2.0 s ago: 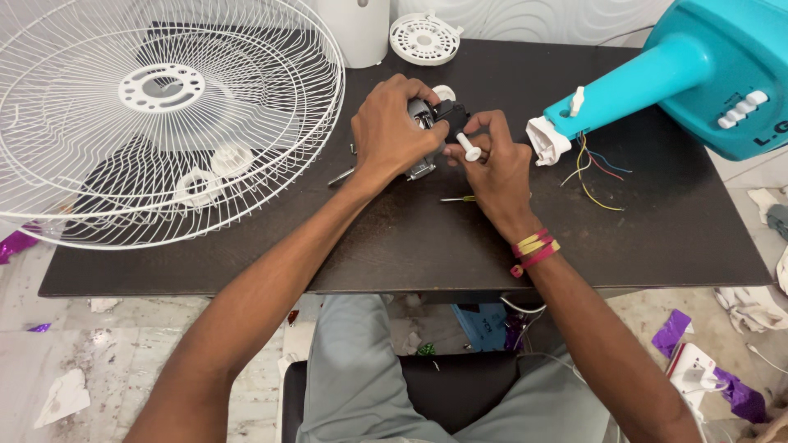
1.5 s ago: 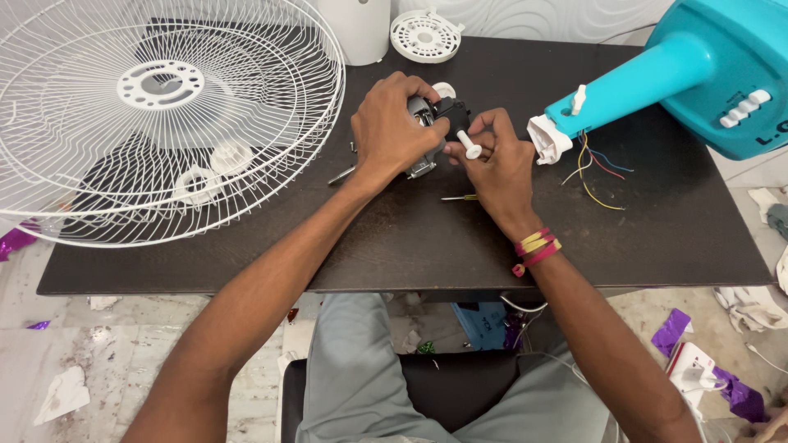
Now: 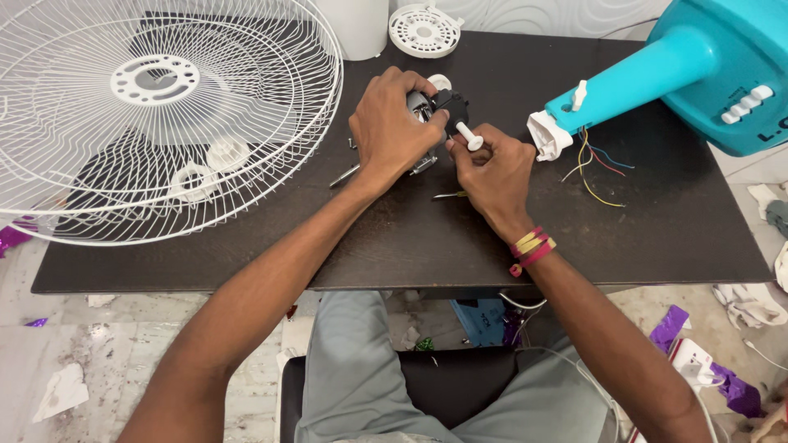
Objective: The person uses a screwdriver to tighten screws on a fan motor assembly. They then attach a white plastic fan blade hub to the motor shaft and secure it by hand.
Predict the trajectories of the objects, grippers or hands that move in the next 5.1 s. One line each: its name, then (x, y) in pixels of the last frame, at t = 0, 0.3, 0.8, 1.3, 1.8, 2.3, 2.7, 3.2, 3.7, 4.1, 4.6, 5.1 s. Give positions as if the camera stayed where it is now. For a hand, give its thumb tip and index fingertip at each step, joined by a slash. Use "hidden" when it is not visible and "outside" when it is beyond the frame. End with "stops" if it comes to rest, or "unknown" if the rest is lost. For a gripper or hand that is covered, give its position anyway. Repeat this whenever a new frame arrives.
yellow-handled screwdriver: (462, 194) (462, 194) (462, 194) (462, 194) (462, 194) (462, 194) (462, 194) (478, 191) (485, 159) stops
right hand: (454, 141)/(460, 144) (451, 134)/(452, 145) (447, 143)/(457, 148) (452, 142)/(460, 143) (450, 129)/(448, 148) (455, 136)/(456, 139) (448, 128)/(446, 143) (478, 204)/(482, 174) (487, 165)/(492, 152) stops

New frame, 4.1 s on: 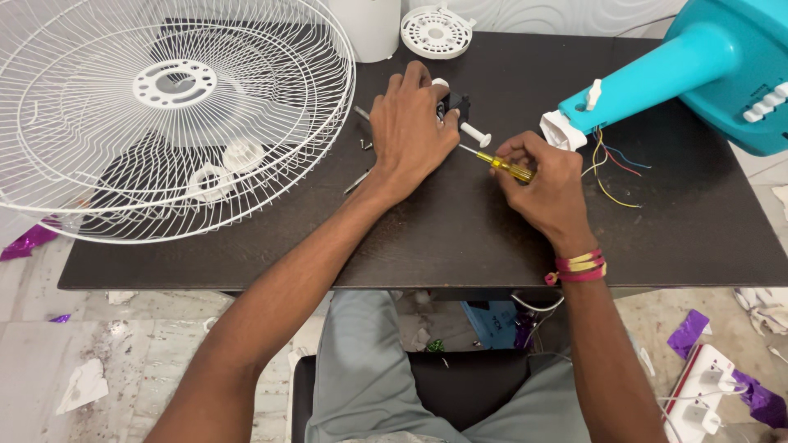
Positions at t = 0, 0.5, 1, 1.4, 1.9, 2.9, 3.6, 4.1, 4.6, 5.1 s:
gray metal fan motor assembly: (441, 114) (440, 114) (441, 114) (441, 114) (440, 114) (441, 114) (439, 111) (440, 110) (431, 121) (423, 129)
yellow-handled screwdriver: (497, 162) (498, 161) (499, 162) (499, 163) (494, 164) (496, 162) (485, 157) (487, 156) (486, 161) (477, 164)
left hand: (453, 116)/(443, 97) (453, 117)/(442, 97) (453, 117)/(443, 97) (453, 117)/(443, 95) (453, 115)/(443, 96) (454, 115)/(444, 95) (451, 114)/(442, 93) (449, 113)/(440, 86) (454, 131)/(439, 91) (443, 141)/(443, 98)
right hand: (496, 165)/(504, 153) (495, 164)/(502, 153) (498, 166)/(503, 155) (496, 166)/(504, 156) (492, 167)/(501, 156) (487, 161)/(500, 161) (490, 152)/(497, 163) (487, 159)/(495, 169) (481, 165)/(493, 160) (479, 166)/(486, 180)

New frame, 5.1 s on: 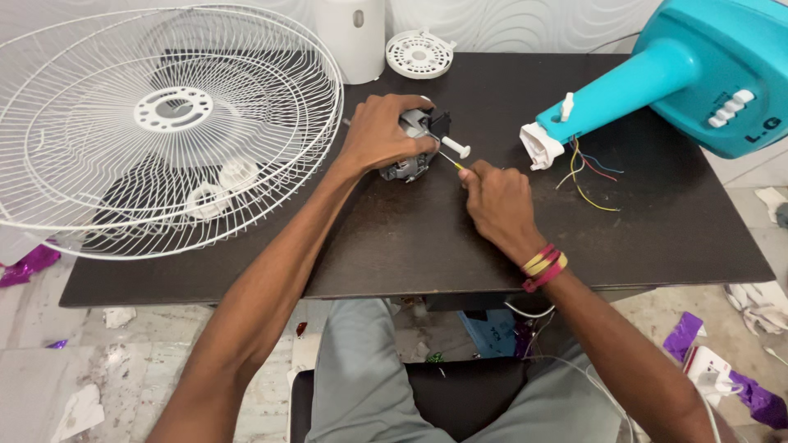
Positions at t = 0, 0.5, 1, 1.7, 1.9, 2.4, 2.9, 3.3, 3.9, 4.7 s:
yellow-handled screwdriver: (462, 170) (461, 170) (464, 165) (460, 170) (463, 168) (461, 165) (457, 168) (461, 167) (504, 169) (503, 166)
left hand: (429, 150)/(427, 110) (427, 146)/(425, 106) (427, 145)/(426, 105) (427, 148)/(429, 106) (429, 147)/(429, 104) (430, 148)/(431, 106) (431, 150)/(432, 107) (433, 148)/(435, 105) (436, 161)/(449, 120) (437, 158)/(447, 131)
right hand: (464, 172)/(472, 186) (467, 159)/(456, 182) (463, 171)/(471, 163) (466, 161)/(472, 176) (470, 164)/(457, 176) (462, 164)/(472, 168) (463, 168)/(458, 186) (464, 163)/(461, 188) (493, 174)/(514, 170) (467, 157)/(476, 132)

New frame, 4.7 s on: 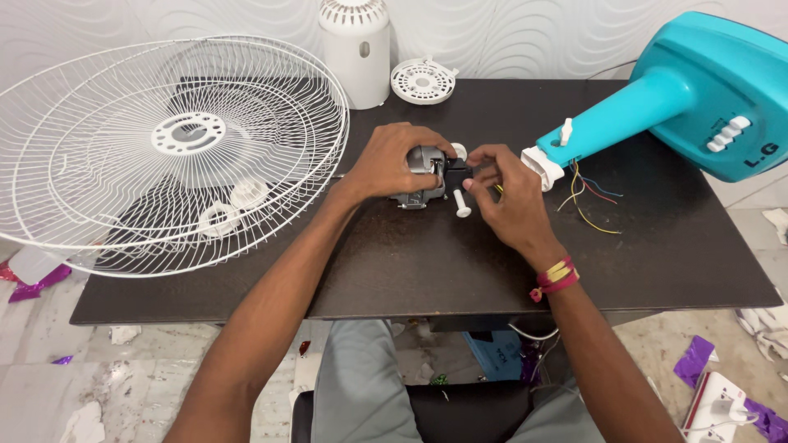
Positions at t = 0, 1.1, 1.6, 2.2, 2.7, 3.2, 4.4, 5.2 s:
gray metal fan motor assembly: (422, 171) (427, 169) (418, 171) (444, 167) (468, 155) stops
left hand: (438, 182)/(448, 157) (445, 177)/(444, 150) (395, 100)/(415, 108) (376, 87)/(415, 108) (405, 140)/(408, 125) (390, 169)/(382, 155) (357, 197)/(367, 178) (363, 196)/(369, 175)
right hand: (467, 181)/(475, 158) (489, 181)/(477, 157) (438, 227)/(450, 152) (468, 202)/(488, 167) (486, 198)/(509, 149) (508, 173)/(525, 140) (489, 187)/(515, 144) (462, 199)/(485, 140)

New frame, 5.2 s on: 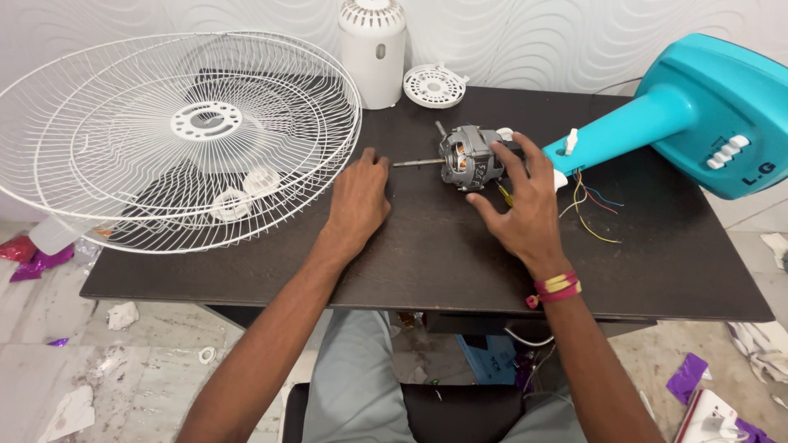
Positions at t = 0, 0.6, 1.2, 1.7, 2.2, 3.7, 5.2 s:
left hand: (373, 192)/(380, 172) (375, 195)/(381, 179) (370, 193)/(380, 176) (379, 194)/(388, 165) (450, 215)/(449, 205) (453, 208)/(452, 200) (413, 201)/(429, 186)
right hand: (470, 199)/(496, 144) (494, 182)/(485, 140) (502, 177)/(489, 137) (505, 169)/(501, 131) (516, 142)/(518, 138) outside/(721, 377) (482, 182)/(509, 163)

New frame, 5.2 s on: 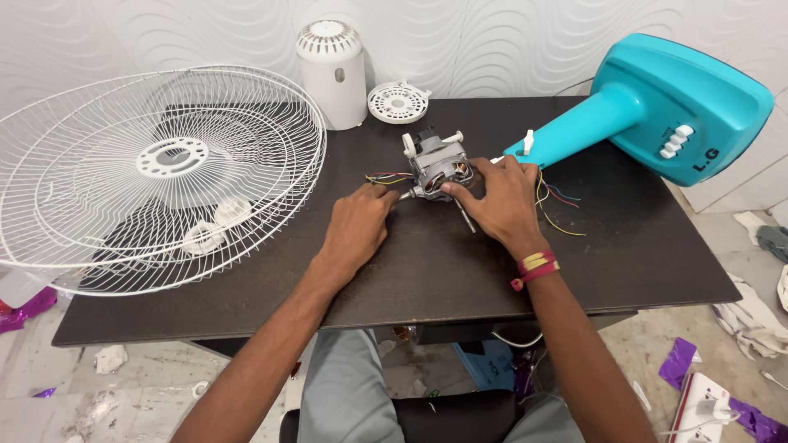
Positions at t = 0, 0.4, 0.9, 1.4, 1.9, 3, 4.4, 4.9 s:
white perforated plastic disc with hub: (398, 102) (398, 102) (398, 102) (397, 105) (398, 61) (426, 198) (448, 233) (453, 224)
left hand: (379, 213)/(394, 197) (394, 213)/(392, 197) (378, 177)/(388, 164) (382, 166)/(389, 137) (384, 121)/(393, 79) (438, 190)/(438, 139) (427, 231)/(433, 222) (431, 226)/(435, 213)
right hand: (443, 189)/(470, 167) (461, 185)/(471, 169) (484, 167)/(480, 156) (484, 170)/(480, 162) (486, 166)/(481, 159) (455, 201)/(456, 182) (511, 213)/(470, 241) (473, 229)/(461, 209)

